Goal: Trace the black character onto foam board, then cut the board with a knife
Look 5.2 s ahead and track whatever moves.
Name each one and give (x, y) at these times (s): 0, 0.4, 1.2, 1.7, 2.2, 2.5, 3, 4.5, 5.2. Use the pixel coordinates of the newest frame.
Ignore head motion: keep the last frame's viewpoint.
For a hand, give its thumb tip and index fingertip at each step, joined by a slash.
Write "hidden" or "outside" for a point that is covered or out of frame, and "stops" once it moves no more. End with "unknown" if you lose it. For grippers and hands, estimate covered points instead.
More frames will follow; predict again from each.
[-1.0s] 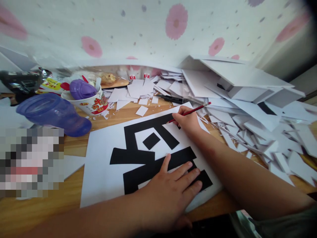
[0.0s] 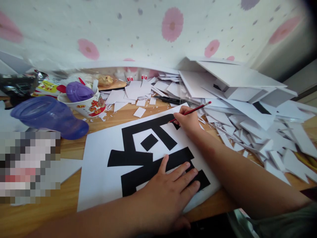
red pencil: (190, 112) (192, 111) (194, 110) (195, 110) (195, 109) (195, 109) (194, 112) (202, 120) (203, 119)
right hand: (177, 117)/(181, 117) (179, 116)/(184, 117) (180, 115)/(186, 115) (181, 115)/(187, 115) (181, 115)/(187, 115) (180, 115)/(187, 115) (180, 112)/(188, 115) (184, 120)/(191, 125) (185, 120)/(191, 125)

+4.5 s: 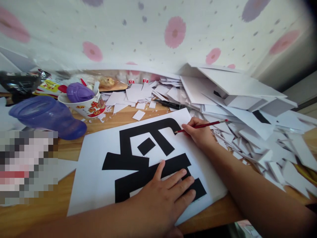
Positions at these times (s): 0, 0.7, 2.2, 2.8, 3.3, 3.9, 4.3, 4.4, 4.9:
red pencil: (201, 126) (202, 125) (205, 125) (208, 124) (201, 126) (202, 126) (202, 126) (205, 126) (185, 107)
left hand: outside/(198, 194) outside/(198, 194) (183, 201)/(193, 194) (183, 203)/(193, 194) outside/(199, 196) (185, 187)/(182, 155) (180, 149)/(175, 130) stops
right hand: (183, 125)/(190, 131) (184, 126)/(190, 131) (189, 125)/(193, 129) (192, 123)/(196, 127) (188, 123)/(193, 129) (189, 122)/(191, 130) (191, 119)/(189, 129) (189, 120)/(186, 126) (174, 104)/(173, 106)

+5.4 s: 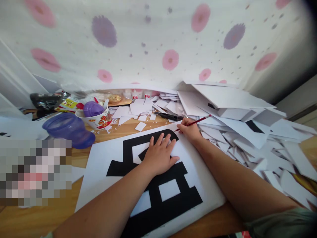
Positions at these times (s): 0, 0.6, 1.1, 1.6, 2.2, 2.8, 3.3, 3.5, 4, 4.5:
red pencil: (192, 123) (192, 123) (193, 122) (193, 123) (193, 123) (191, 122) (189, 121) (190, 122) (192, 121) (186, 122)
right hand: (177, 125)/(182, 127) (180, 126)/(184, 128) (181, 128)/(184, 129) (182, 128)/(185, 129) (181, 129)/(186, 130) (176, 123)/(181, 126) (177, 125)/(181, 126) (179, 126)/(182, 126) (179, 125)/(182, 126) (169, 123)/(176, 126)

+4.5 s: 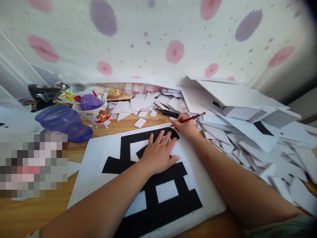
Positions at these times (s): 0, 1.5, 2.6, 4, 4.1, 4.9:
red pencil: (188, 120) (195, 118) (180, 118) (187, 118) (187, 118) (179, 119)
right hand: (171, 121)/(178, 124) (179, 119)/(184, 122) (169, 121)/(173, 123) (177, 121)/(179, 122) (177, 121)/(179, 122) (164, 121)/(169, 124)

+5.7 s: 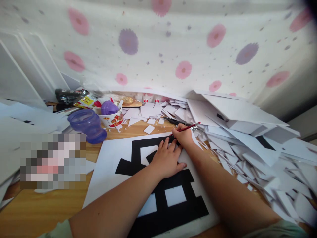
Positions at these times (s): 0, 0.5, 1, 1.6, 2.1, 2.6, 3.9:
left hand: (187, 166)/(183, 145) (175, 170)/(172, 149) (163, 171)/(162, 151) unknown

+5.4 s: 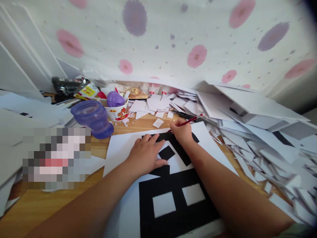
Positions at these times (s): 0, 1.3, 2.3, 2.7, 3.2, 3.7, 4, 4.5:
red pencil: (185, 124) (194, 121) (183, 124) (188, 124) (178, 121) (177, 125) (180, 123) (183, 123)
left hand: (167, 162)/(165, 142) (166, 162)/(162, 144) (168, 164)/(163, 147) (168, 164)/(162, 147) (170, 169)/(162, 147) stops
right hand: (172, 125)/(176, 129) (178, 123)/(181, 126) (172, 127)/(175, 129) (177, 126)/(180, 128) (166, 124)/(170, 127) (165, 127)/(169, 129) (169, 127)/(172, 129) (170, 127)/(173, 129)

